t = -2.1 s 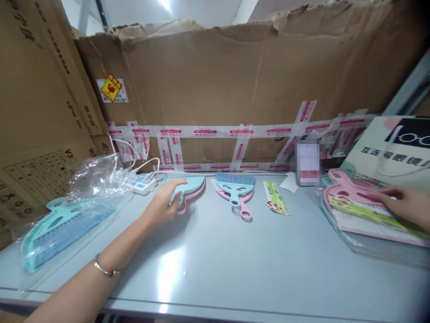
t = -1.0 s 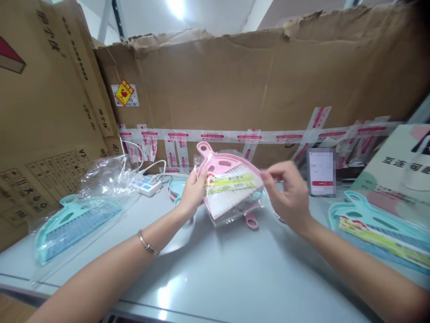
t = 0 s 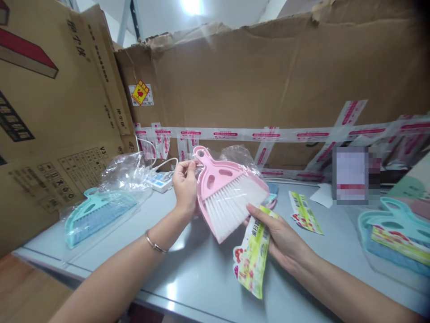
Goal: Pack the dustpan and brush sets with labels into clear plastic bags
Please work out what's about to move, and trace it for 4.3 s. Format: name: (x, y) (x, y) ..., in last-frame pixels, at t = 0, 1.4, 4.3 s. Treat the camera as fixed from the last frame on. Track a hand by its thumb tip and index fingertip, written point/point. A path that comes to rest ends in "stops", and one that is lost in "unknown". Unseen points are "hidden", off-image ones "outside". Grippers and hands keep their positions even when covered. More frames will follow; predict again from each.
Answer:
pink dustpan: (227, 190) (236, 213) (206, 189)
pink brush with white bristles: (227, 191) (238, 210) (257, 195)
clear plastic bag: (234, 179) (240, 190) (101, 191)
left hand: (196, 162)/(197, 166) (197, 155)/(208, 168) (214, 173)/(216, 177)
right hand: (244, 206)/(246, 205) (261, 197)/(273, 197) unknown

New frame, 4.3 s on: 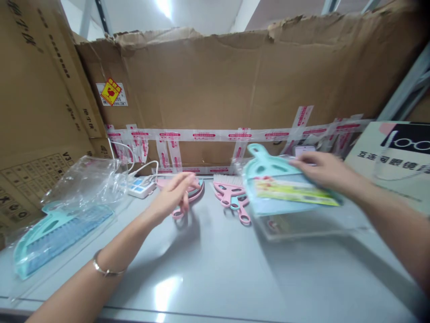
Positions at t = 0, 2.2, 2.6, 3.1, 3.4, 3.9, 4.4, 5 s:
teal dustpan: hidden (199, 203) (180, 204) (177, 183) (168, 179) (185, 245) (209, 201) (208, 218)
teal brush with blue bristles: hidden (202, 200) (210, 190) (225, 183) (227, 185) (227, 185) (235, 179) (242, 174)
left hand: (193, 175)/(195, 178) (179, 177)/(176, 164) (173, 178)/(162, 163) (178, 183)/(171, 181) (160, 178)/(144, 165) (165, 184)/(176, 162) (199, 188)/(200, 183) (198, 204)/(200, 195)

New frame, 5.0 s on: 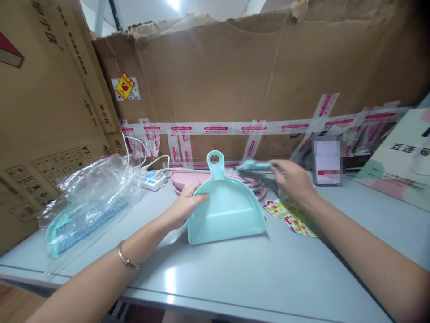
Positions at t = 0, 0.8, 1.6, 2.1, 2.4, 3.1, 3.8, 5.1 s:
teal dustpan: (224, 208) (222, 206) (226, 212) (231, 214) (229, 212) (225, 202) (219, 200) (218, 194)
teal brush with blue bristles: (255, 167) (223, 204) (229, 209) (230, 208) (228, 207) (224, 198) (216, 195) (217, 191)
left hand: (212, 195)/(213, 187) (215, 189)/(216, 185) (217, 191)/(220, 191) (216, 191)/(220, 191) (216, 190)/(220, 192) (212, 185)/(215, 187) (206, 180)/(209, 180) (202, 179)/(205, 181)
right hand: (272, 168)/(266, 166) (235, 192)/(235, 197) (218, 168)/(220, 166) (215, 177)/(219, 182) (220, 174)/(223, 173) (213, 222)/(214, 226) (218, 227)/(208, 199) unknown

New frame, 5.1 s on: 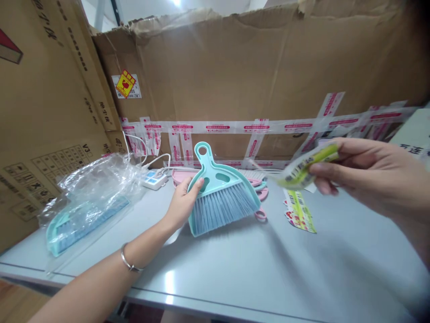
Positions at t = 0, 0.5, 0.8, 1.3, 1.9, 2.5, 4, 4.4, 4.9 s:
teal dustpan: (220, 195) (216, 189) (217, 188) (222, 182) (242, 186) (244, 190) (248, 195) (261, 184) (252, 187)
teal brush with blue bristles: (220, 191) (214, 186) (216, 185) (221, 181) (241, 185) (243, 189) (247, 192) (260, 182) (252, 185)
green and yellow paper label: hidden (221, 199) (224, 197) (223, 184) (244, 190) (250, 193) (253, 196) (265, 185) (257, 191)
clear plastic bag: (98, 177) (98, 177) (98, 177) (98, 177) (96, 175) (110, 159) (228, 155) (232, 156) (234, 156)
left hand: (204, 179)/(207, 181) (203, 176)/(203, 178) (216, 189)/(205, 177) (213, 186)/(204, 173) (143, 165)/(130, 164) (133, 154)/(130, 150) (208, 201)/(236, 188) (194, 181)/(186, 158) (216, 185)/(221, 182)

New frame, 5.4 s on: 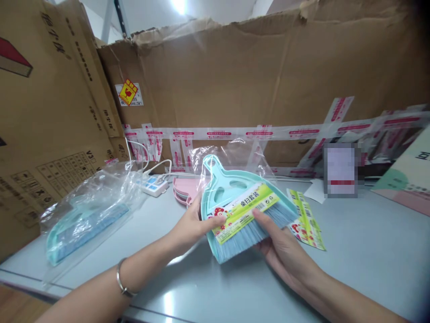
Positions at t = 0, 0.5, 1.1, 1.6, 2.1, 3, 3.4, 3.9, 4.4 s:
teal dustpan: (242, 208) (232, 212) (240, 197) (242, 195) (234, 202) (228, 183) (227, 192) (228, 190) (225, 185)
teal brush with blue bristles: (241, 206) (231, 209) (239, 196) (241, 194) (234, 201) (228, 182) (227, 192) (228, 190) (223, 184)
green and yellow paper label: (245, 213) (232, 208) (238, 198) (239, 196) (231, 200) (226, 182) (225, 193) (225, 191) (222, 188)
clear plastic bag: (232, 172) (228, 182) (240, 180) (239, 181) (233, 191) (228, 183) (227, 199) (227, 198) (225, 195)
left hand: (229, 218)/(220, 191) (220, 208)/(215, 195) (213, 213)/(220, 197) (213, 201)/(209, 209) (214, 202)/(212, 193) (215, 207)/(208, 194) (214, 203)/(212, 201) (201, 190)/(195, 182) (209, 211)/(202, 191)
right hand: (253, 208)/(250, 200) (250, 206)/(248, 201) (260, 203)/(259, 195) (259, 201)/(258, 198) (257, 200)/(249, 195) (252, 204)/(252, 199) (251, 204)/(259, 221) (255, 205)/(261, 220) (253, 206)/(251, 215)

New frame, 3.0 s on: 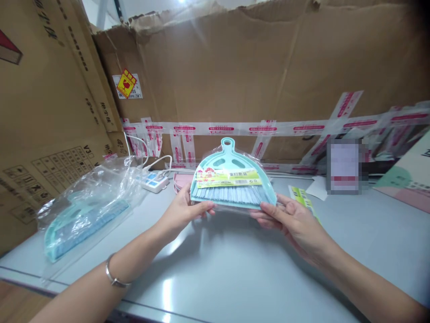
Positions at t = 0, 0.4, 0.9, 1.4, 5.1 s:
teal dustpan: (231, 179) (230, 189) (231, 187) (226, 180) (429, 228)
teal brush with blue bristles: (230, 179) (229, 189) (230, 187) (224, 179) (429, 230)
green and yellow paper label: (228, 178) (227, 190) (227, 187) (223, 184) outside
clear plastic bag: (231, 179) (230, 196) (229, 195) (226, 191) outside
left hand: (217, 204)/(209, 190) (217, 200)/(213, 198) (203, 186)/(196, 178) (212, 208)/(204, 187) unknown
right hand: (256, 201)/(255, 196) (255, 200)/(262, 218) (259, 202)/(265, 217) (258, 203)/(255, 212) (351, 170)/(338, 163)

